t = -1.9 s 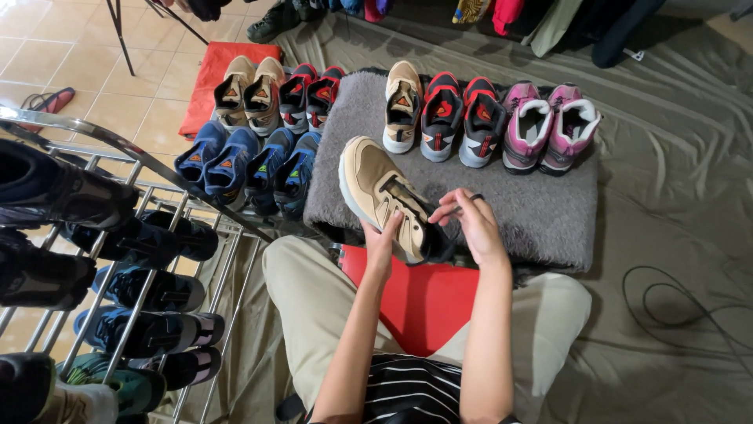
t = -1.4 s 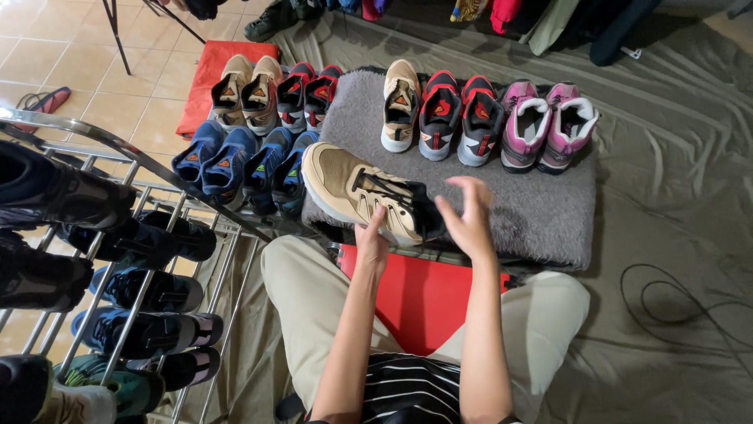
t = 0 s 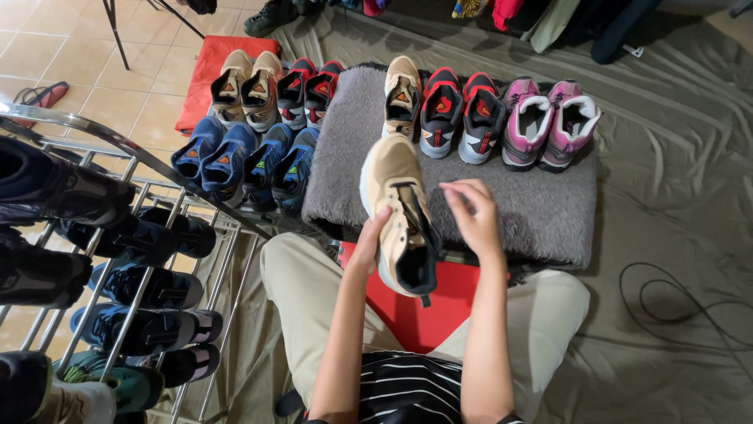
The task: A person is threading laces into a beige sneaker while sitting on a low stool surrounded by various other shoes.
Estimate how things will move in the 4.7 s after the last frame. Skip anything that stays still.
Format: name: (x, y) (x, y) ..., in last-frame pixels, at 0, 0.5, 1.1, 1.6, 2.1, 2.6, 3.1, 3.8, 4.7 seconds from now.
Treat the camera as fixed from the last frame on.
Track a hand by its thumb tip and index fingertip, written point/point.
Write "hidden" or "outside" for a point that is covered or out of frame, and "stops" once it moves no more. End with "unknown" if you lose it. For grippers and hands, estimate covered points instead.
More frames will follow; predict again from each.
black shoelace: (402, 188) (424, 204) (429, 202) (433, 190) (433, 199) (441, 189) (445, 185) (443, 196) (437, 187)
left hand: (396, 200)/(398, 204) (426, 216)/(406, 211) (427, 222)/(401, 212) (415, 211)/(393, 208) (426, 212)/(396, 208) (423, 214)/(393, 208) (417, 208)/(392, 206) (422, 210)/(397, 208) (409, 204)/(384, 206)
right hand: (447, 190)/(441, 187) (415, 203)/(426, 206) (425, 194)/(431, 207) (450, 186)/(448, 190) (430, 194)/(433, 197) (445, 194)/(444, 179) (469, 185)/(468, 183) (457, 191)/(456, 190) (477, 191)/(476, 193)

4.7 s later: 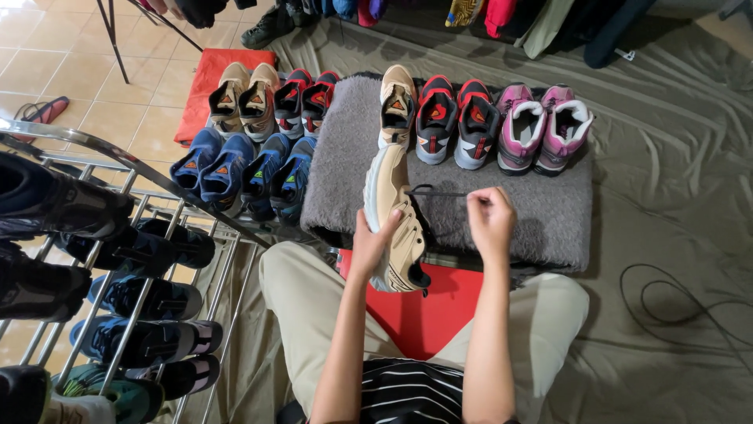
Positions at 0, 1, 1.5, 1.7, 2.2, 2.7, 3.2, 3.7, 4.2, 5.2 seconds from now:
beige sneaker: (393, 217) (402, 218) (410, 219) (412, 216) (412, 216) (406, 216) (407, 222) (393, 221) (401, 223) (391, 221)
black shoelace: (433, 192) (434, 193) (435, 204) (439, 199) (431, 200) (439, 185) (431, 196) (444, 192) (441, 200) (449, 197)
left hand: (405, 210)/(381, 213) (413, 219)/(384, 211) (422, 222)/(388, 208) (427, 219)/(393, 207) (424, 211)/(397, 212) (413, 204)/(400, 209) (411, 207)/(407, 213) (386, 201)/(389, 209) (405, 208)/(395, 215) (393, 206)/(385, 210)
right hand: (473, 195)/(472, 197) (464, 197)/(460, 193) (429, 201)/(429, 202) (444, 192)/(443, 193) (428, 193)/(427, 194) (466, 184)/(464, 179) (433, 197)/(428, 186) (476, 193)/(474, 193) (448, 198)/(444, 188) (465, 206)/(471, 185)

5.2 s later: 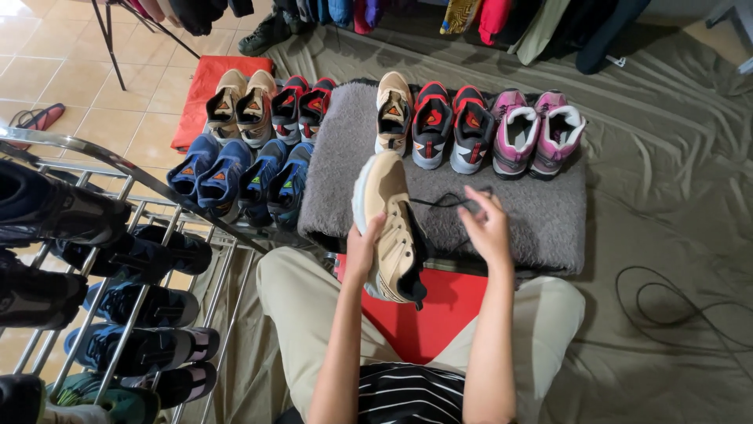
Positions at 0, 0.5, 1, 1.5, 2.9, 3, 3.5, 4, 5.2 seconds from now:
black shoelace: (445, 201) (440, 207) (436, 206) (442, 206) (430, 207) (430, 209) (427, 207) (434, 211) (440, 216)
left hand: (390, 211)/(382, 215) (405, 216)/(393, 219) (399, 217)/(384, 221) (397, 215)/(387, 220) (403, 214)/(395, 229) (405, 214)/(396, 229) (399, 212)/(394, 228) (396, 210)/(393, 227) (381, 220)/(371, 231)
right hand: (461, 210)/(467, 190) (432, 208)/(431, 211) (429, 210)/(430, 199) (448, 201)/(447, 202) (427, 199)/(429, 210) (436, 199)/(437, 208) (426, 202)/(427, 209) (446, 196)/(445, 200) (466, 213)/(458, 215)

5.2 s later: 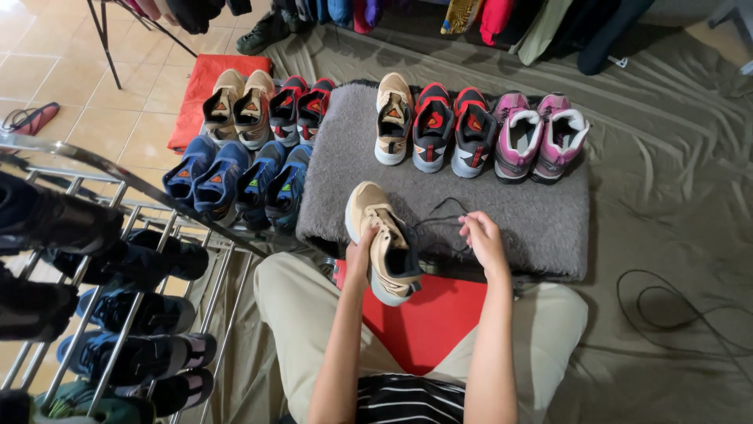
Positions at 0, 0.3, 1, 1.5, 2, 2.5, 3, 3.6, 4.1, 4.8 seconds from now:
beige sneaker: (382, 241) (366, 229) (358, 224) stops
black shoelace: (442, 220) (446, 224) (433, 224) (428, 223) (434, 228) (449, 234) (441, 230) (442, 228) (435, 213) (403, 230)
left hand: (381, 224)/(371, 234) (363, 215)/(349, 226) (420, 204)/(425, 196) (387, 184)/(399, 194) (398, 193)/(413, 191) (438, 242)/(450, 253) (430, 219)/(444, 231) (433, 240)/(444, 255) (408, 206)/(426, 206) (378, 202)/(390, 192)
right hand: (468, 217)/(461, 219) (475, 218)/(470, 217) (443, 210)/(440, 212) (438, 220)/(434, 228) (445, 232)/(451, 242) (463, 220)/(461, 227) (450, 217)/(447, 227) (468, 200)/(463, 203) (448, 215)/(449, 223) (412, 247)/(411, 252)

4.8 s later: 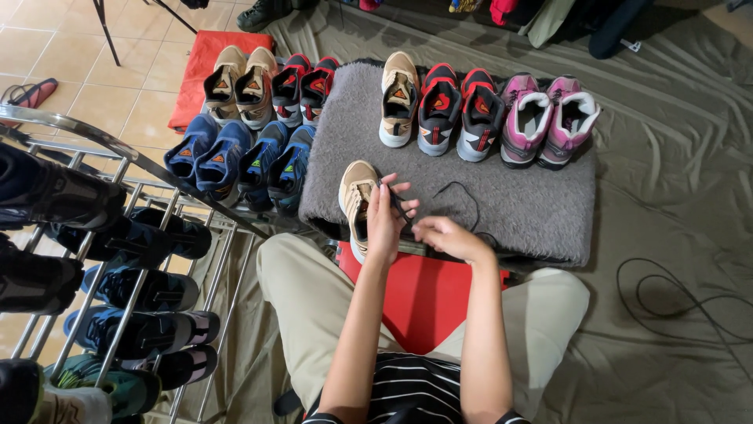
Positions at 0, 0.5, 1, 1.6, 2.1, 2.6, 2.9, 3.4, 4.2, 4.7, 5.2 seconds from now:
black shoelace: (407, 216) (436, 222) (435, 220) (404, 214) (399, 212) (430, 227) (433, 232) (426, 217) (389, 209) (398, 217) (366, 208)
left hand: (381, 187)/(394, 176) (414, 204)/(427, 207) (434, 212)/(447, 214) (386, 190)/(396, 178) (379, 189)/(388, 177) (408, 201)/(424, 200) (435, 219)/(448, 227) (418, 204)/(433, 207) (366, 189)/(374, 177) (360, 188)/(373, 178) (339, 189)/(352, 179)
right hand: (415, 232)/(414, 238) (454, 203)/(455, 216) (447, 198)/(442, 206) (434, 214)/(429, 220) (422, 219)/(420, 227) (450, 212)/(451, 223) (438, 206)/(438, 216) (436, 202)/(436, 213) (405, 231)/(406, 241) (449, 211)/(444, 214) (465, 212)/(461, 208)

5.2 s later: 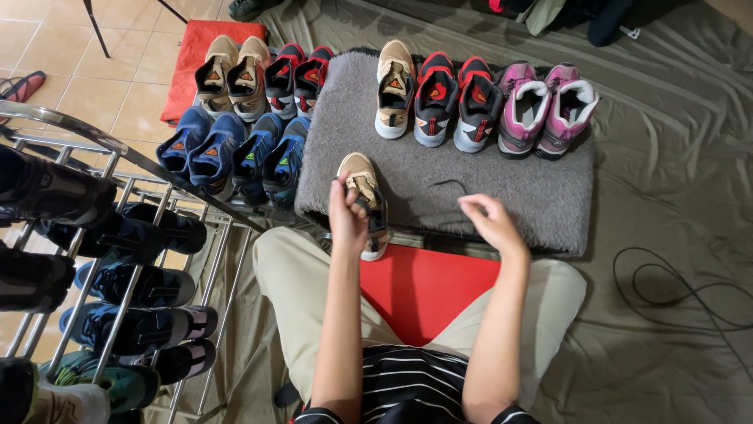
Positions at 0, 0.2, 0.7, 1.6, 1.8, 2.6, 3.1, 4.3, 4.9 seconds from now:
black shoelace: (362, 200) (388, 200) (397, 206) (421, 202) (403, 193) (359, 193) (356, 192) (401, 206) (423, 222)
left hand: (334, 181)/(347, 171) (362, 176)/(378, 168) (385, 182)/(400, 177) (415, 194)/(428, 202) (381, 181)/(395, 183) (334, 185)/(341, 173) (329, 187)/(334, 171) (390, 179)/(406, 173) (424, 209)/(432, 215)
right hand: (462, 203)/(459, 198) (421, 219)/(415, 204) (425, 218)/(423, 225) (437, 193)/(433, 200) (453, 191)/(448, 193) (475, 203)/(470, 211) (461, 235)/(460, 242) (404, 241)/(395, 229) (437, 195)/(434, 204)

